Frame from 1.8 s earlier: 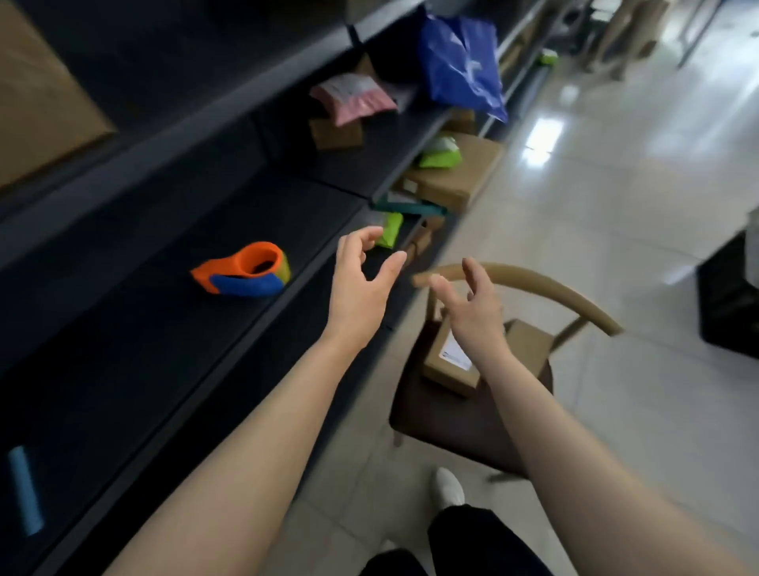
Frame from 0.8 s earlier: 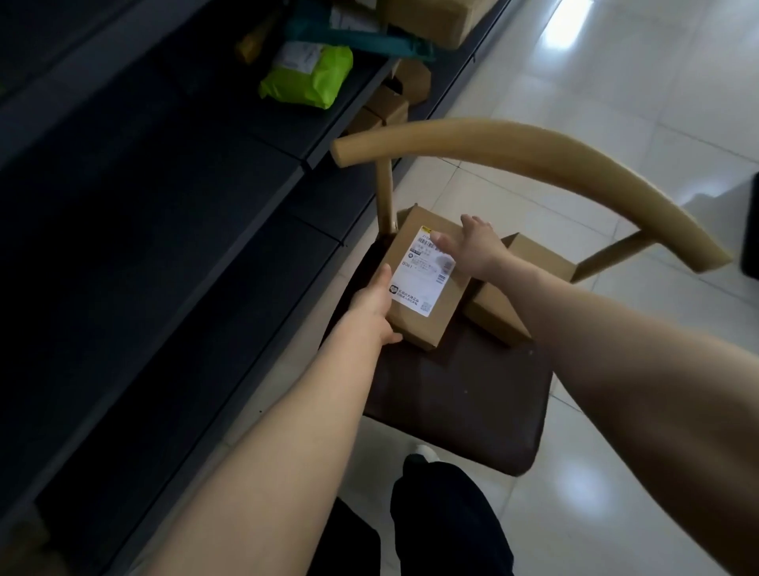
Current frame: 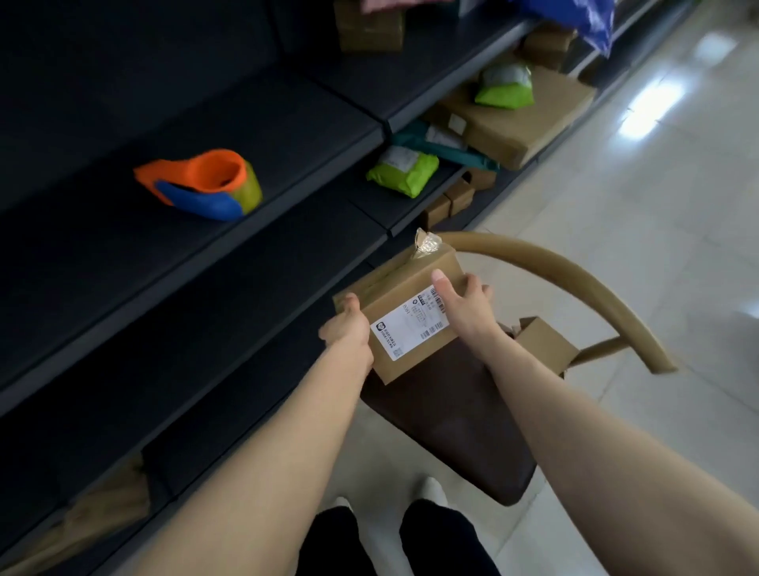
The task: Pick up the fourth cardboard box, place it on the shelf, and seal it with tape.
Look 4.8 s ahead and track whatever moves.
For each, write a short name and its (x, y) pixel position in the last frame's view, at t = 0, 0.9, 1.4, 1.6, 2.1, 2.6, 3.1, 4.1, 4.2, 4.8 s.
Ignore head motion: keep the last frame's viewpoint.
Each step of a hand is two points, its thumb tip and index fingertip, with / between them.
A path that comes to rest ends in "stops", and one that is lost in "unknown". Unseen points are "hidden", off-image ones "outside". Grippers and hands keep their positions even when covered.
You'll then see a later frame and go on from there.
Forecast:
labeled cardboard box: (403, 311) (40, 285) (7, 266) (12, 265) (6, 261) (28, 248) (25, 248) (28, 247) (24, 247) (17, 241)
left hand: (352, 293)/(351, 320) outside outside outside (6, 252)/outside outside outside (6, 251)/outside (5, 250)/outside (6, 243)/(27, 227)
right hand: (435, 268)/(464, 272) (46, 256)/(118, 250) (23, 187)/(74, 221) (20, 175)/(74, 177) (28, 157)/(59, 169) (26, 211)/(72, 209) (38, 212)/(57, 212) (17, 241)/(68, 214) (13, 243)/(58, 215) (208, 217)/(223, 199)

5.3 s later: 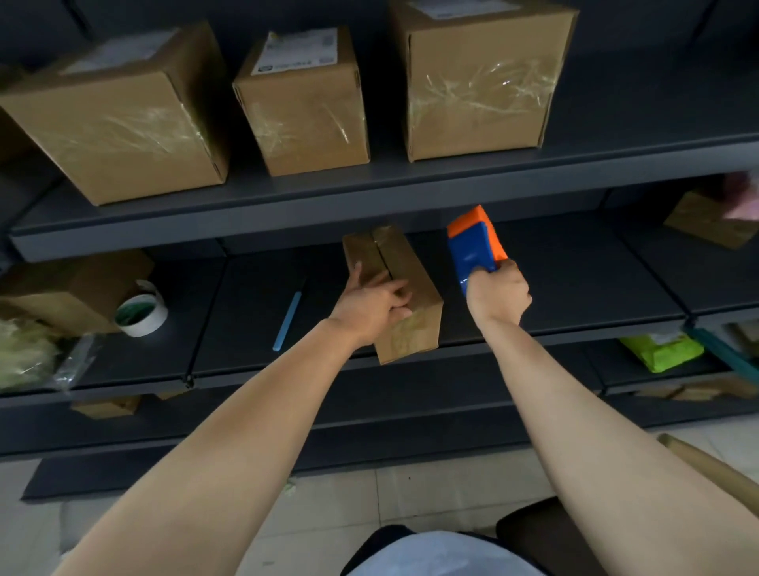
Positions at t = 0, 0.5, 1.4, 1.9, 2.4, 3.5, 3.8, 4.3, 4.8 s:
orange and blue tape dispenser: (477, 251) (460, 281) (439, 354) (431, 369) (425, 365) (441, 405) (434, 396) (440, 401) (466, 349)
left hand: (407, 304)/(412, 290) (416, 301)/(413, 289) (394, 239)/(392, 247) (396, 255)/(397, 260) (393, 256)/(393, 257) (423, 311)/(407, 266) (422, 314)/(406, 266) (418, 320)/(407, 265) (366, 306)/(396, 271)
right hand: (483, 265)/(485, 271) (485, 267)/(484, 298) (450, 335)/(470, 375) (441, 351)/(451, 386) (432, 355)/(442, 386) (443, 389)/(453, 418) (434, 378)/(444, 404) (446, 381)/(454, 397) (472, 330)/(476, 362)

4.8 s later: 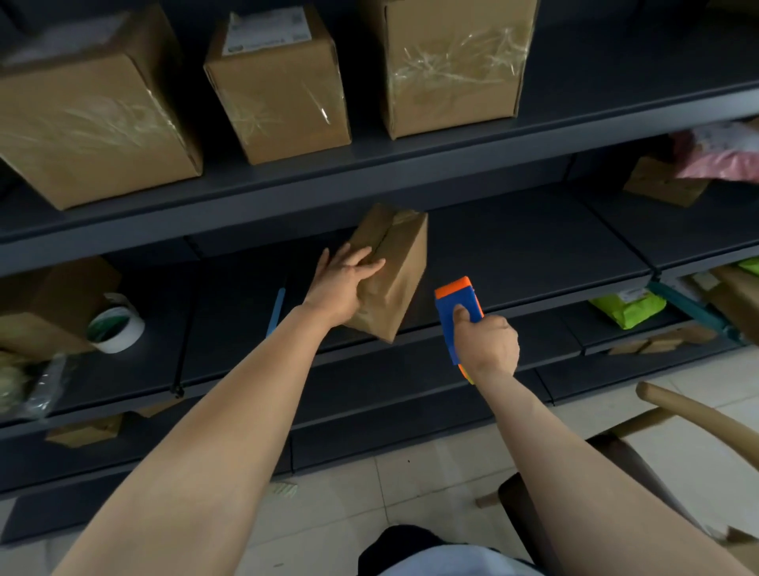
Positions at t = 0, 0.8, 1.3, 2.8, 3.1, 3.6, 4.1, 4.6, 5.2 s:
labeled cardboard box: (384, 271) (386, 293) (374, 290) (375, 299) (373, 299) (372, 299) (370, 298) (380, 294) (376, 288)
orange and blue tape dispenser: (460, 323) (439, 274) (433, 286) (460, 288) (460, 304) (444, 298) (441, 295) (515, 350) (472, 348)
left hand: (357, 292)/(383, 254) (331, 269)/(322, 257) (323, 253)/(329, 238) (348, 233)/(351, 240) (355, 229)/(353, 248) (353, 249)/(337, 235) (360, 267)/(366, 244) (358, 259)/(358, 242) (432, 281)/(383, 261)
right hand: (463, 304)/(470, 334) (439, 261)/(470, 290) (428, 259)/(442, 281) (449, 260)/(461, 286) (449, 278)/(467, 304) (430, 270)/(451, 293) (430, 271)/(448, 292) (514, 334)/(522, 354) (460, 324)/(475, 339)

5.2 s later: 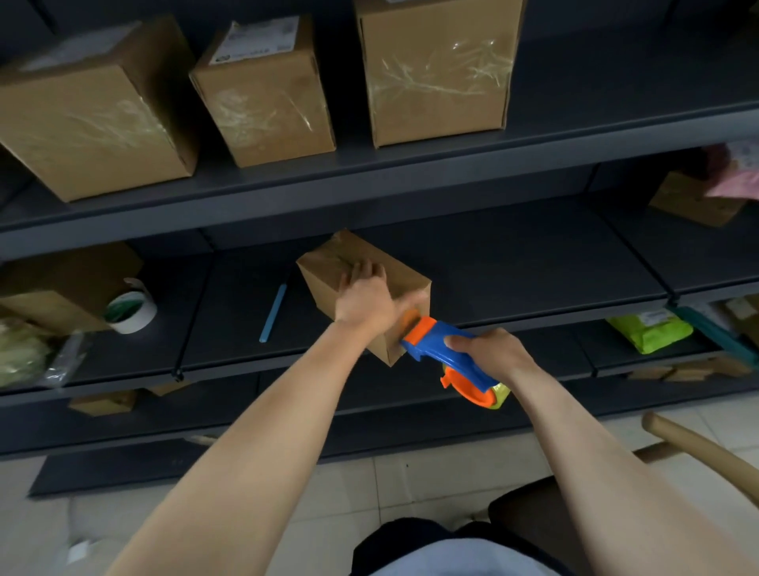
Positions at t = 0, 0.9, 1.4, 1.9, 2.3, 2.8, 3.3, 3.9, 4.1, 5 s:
labeled cardboard box: (365, 292) (358, 284) (369, 273) (350, 288) (354, 291) (356, 279) (351, 275) (355, 271) (365, 273) (344, 289)
orange and blue tape dispenser: (457, 360) (453, 356) (440, 305) (404, 261) (406, 272) (427, 328) (426, 322) (436, 348) (454, 321) (430, 293)
left hand: (420, 289)/(377, 265) (414, 294)/(385, 263) (372, 232)/(359, 244) (331, 224)/(320, 224) (347, 229)/(353, 218) (346, 222)/(349, 213) (383, 254)/(365, 225) (369, 238)/(351, 213) (342, 220)/(327, 217) (329, 264)/(322, 249)
right hand: (446, 334)/(462, 351) (438, 330)/(456, 348) (426, 280)/(449, 300) (384, 225)/(415, 237) (396, 235)/(420, 259) (417, 297)/(433, 324) (419, 301)/(430, 325) (426, 328)/(439, 340) (436, 298)/(463, 315) (411, 271)/(434, 285)

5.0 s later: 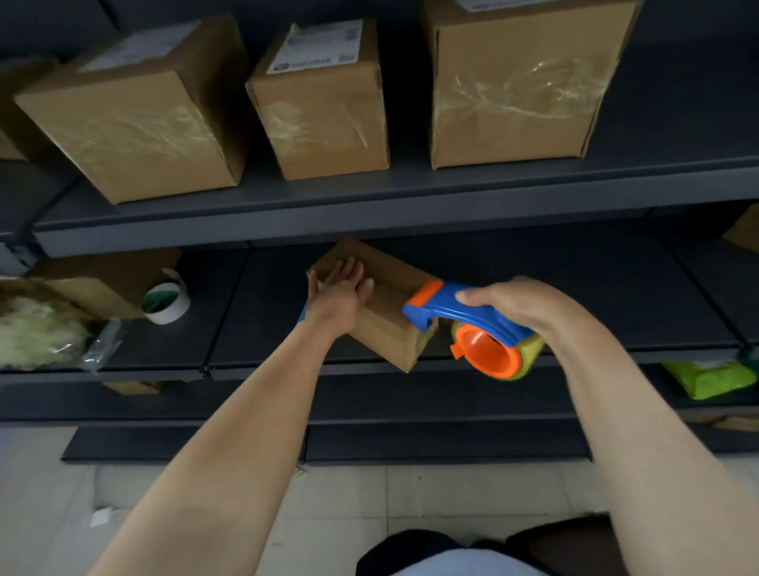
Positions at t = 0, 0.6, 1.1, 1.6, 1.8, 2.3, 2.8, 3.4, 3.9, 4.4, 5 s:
labeled cardboard box: (377, 304) (374, 299) (424, 297) (410, 295) (397, 288) (398, 289) (396, 289) (392, 294) (382, 295) (390, 300) (388, 317)
orange and blue tape dispenser: (476, 328) (473, 357) (520, 316) (486, 289) (543, 318) (497, 323) (505, 305) (511, 301) stops
left hand: (365, 278)/(358, 260) (429, 306)/(384, 276) (436, 258)/(415, 280) (421, 230)/(401, 224) (383, 226)/(361, 223) (431, 259)/(392, 228) (420, 253)/(382, 226) (385, 254)/(383, 241) (417, 271)/(384, 272) (378, 276)/(342, 291) (357, 281)/(326, 308)
right hand: (453, 298)/(476, 314) (456, 331)/(480, 351) (495, 280)/(527, 295) (470, 246)/(497, 269) (519, 276)/(543, 300) (476, 290)/(501, 309) (492, 309)/(500, 317) (400, 257)/(420, 254) (406, 299)/(444, 304) (395, 279)/(475, 261) (407, 285)/(455, 281)

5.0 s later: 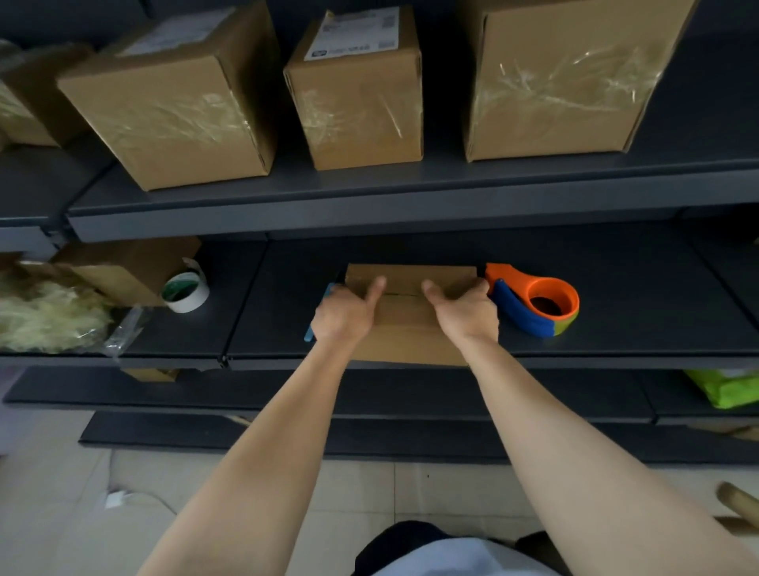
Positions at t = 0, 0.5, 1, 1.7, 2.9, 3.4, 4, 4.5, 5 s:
labeled cardboard box: (409, 314) (409, 313) (410, 313) (417, 303) (429, 310) (611, 437) outside outside outside
left hand: (379, 276)/(346, 303) (348, 269)/(341, 291) (361, 273)/(350, 305) (366, 297)/(341, 279) (410, 366)/(383, 295) (574, 529)/(534, 402) outside outside outside/(701, 2)
right hand: (430, 281)/(478, 279) (464, 279)/(477, 278) (454, 281)/(463, 300) (419, 358)/(469, 318) (428, 360)/(463, 319) (607, 515)/(652, 447) outside outside outside

